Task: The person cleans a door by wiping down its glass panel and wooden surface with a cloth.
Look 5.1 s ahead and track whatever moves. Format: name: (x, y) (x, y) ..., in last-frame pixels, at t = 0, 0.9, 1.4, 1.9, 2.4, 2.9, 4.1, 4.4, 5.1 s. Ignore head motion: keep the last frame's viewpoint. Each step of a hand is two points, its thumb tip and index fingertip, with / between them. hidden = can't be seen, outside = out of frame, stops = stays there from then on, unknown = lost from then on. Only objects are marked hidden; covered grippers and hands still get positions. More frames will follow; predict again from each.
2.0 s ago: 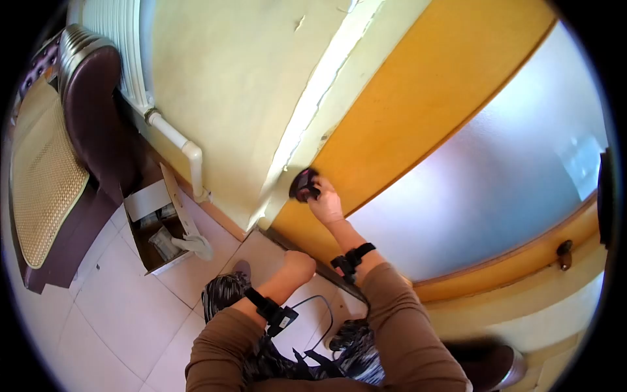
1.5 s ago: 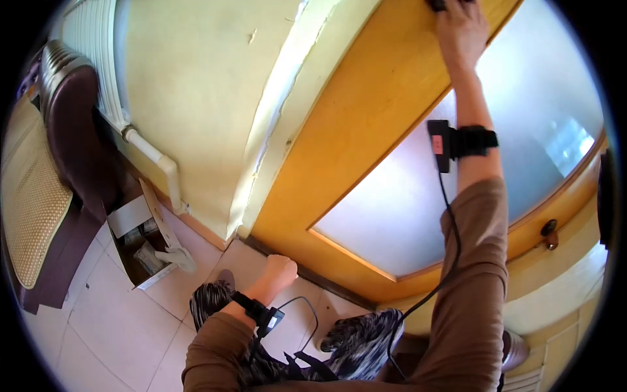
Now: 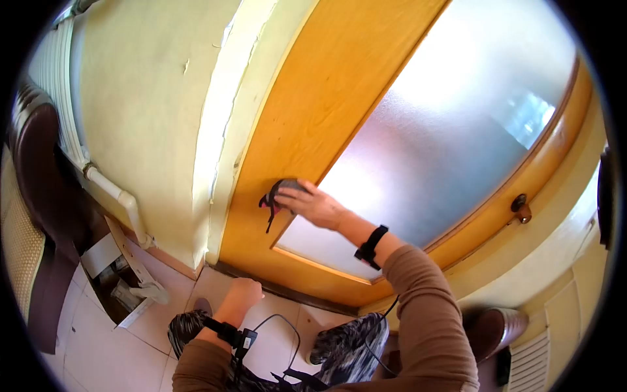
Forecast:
gray and pink cleaning cloth: (282, 194) (275, 148) (434, 15) (365, 138) (440, 119) (376, 194) (462, 208) (434, 214) (363, 227)
left hand: (261, 298)/(253, 293) (261, 298)/(253, 293) (267, 299)/(257, 293) (267, 298)/(259, 293) (273, 300)/(264, 294) (273, 300)/(265, 292) (272, 302)/(265, 294) (272, 301)/(267, 290) (268, 300)/(261, 294)
right hand: (303, 210)/(282, 200) (292, 172)/(278, 157) (451, 27)/(444, 10) (366, 166)/(360, 147) (443, 140)/(441, 122) (381, 216)/(377, 199) (450, 216)/(461, 205) (527, 138)/(535, 127) (358, 239)/(358, 234)

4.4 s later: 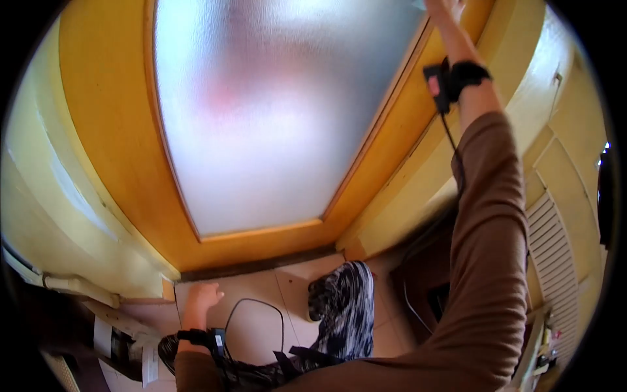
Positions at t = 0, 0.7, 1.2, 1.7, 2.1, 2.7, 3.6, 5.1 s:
gray and pink cleaning cloth: (330, 125) (261, 177) (215, 108) (208, 234) (259, 119) (244, 223) (310, 203) (293, 210)
right hand: outside (263, 192)/(260, 187) (219, 130)/(208, 122) (227, 239)/(213, 235) (272, 134)/(252, 120) (262, 231)/(249, 227) (292, 204)/(311, 194) (279, 221)/(290, 205)

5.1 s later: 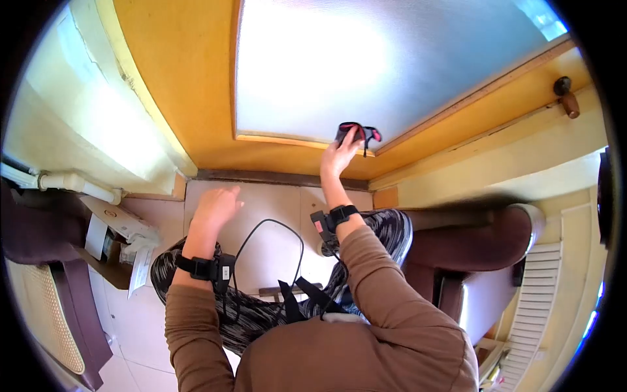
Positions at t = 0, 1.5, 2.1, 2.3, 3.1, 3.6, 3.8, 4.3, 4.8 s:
gray and pink cleaning cloth: (357, 134) (262, 155) (254, 181) (250, 168) outside outside hidden (135, 5) hidden
left hand: (241, 203)/(235, 192) (231, 156)/(238, 156) (260, 172)/(251, 163) (244, 165)/(229, 158) (192, 151)/(189, 145) (188, 153)/(190, 147) (190, 155)/(193, 152) stops
right hand: (337, 140)/(355, 127) (314, 153)/(291, 142) (281, 171)/(252, 174) (280, 160)/(254, 161) (157, 27)/(143, 17) (200, 15)/(166, 12) unknown

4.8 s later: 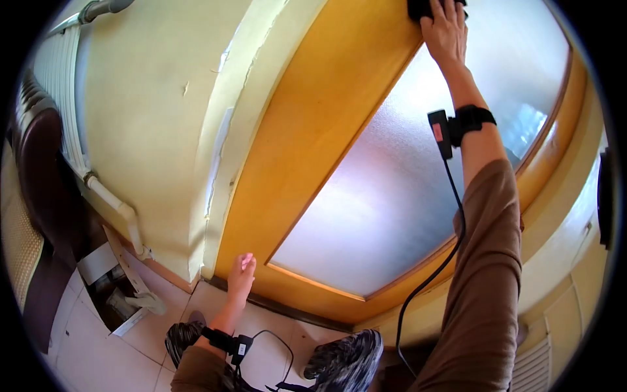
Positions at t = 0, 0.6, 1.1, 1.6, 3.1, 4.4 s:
gray and pink cleaning cloth: (431, 9) (327, 168) (278, 246) (269, 269) (281, 288) (432, 270)
left hand: (252, 259)/(251, 256) (241, 252)/(240, 249) (239, 245)/(241, 242) (243, 247)/(245, 244) (284, 283)/(278, 281) (288, 290)/(288, 284)
right hand: (432, 20)/outside (319, 187)/(323, 173) (275, 255)/(276, 250) (277, 278)/(273, 273) (311, 305)/(302, 303) (443, 266)/(438, 273)

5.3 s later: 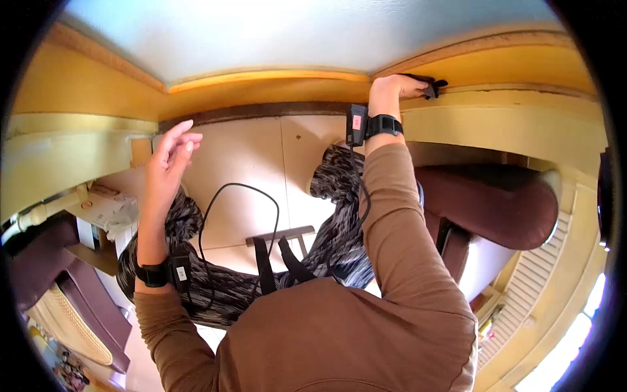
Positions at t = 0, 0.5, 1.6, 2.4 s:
gray and pink cleaning cloth: (421, 86) (325, 86) (312, 80) (212, 100)
left hand: (189, 144)/(190, 124) (169, 144)/(168, 125) (78, 164)/(71, 150) (57, 208)/(49, 198)
right hand: (435, 79)/(430, 86) (337, 70)/(322, 65) (322, 73)/(309, 78) (220, 86)/(210, 85)

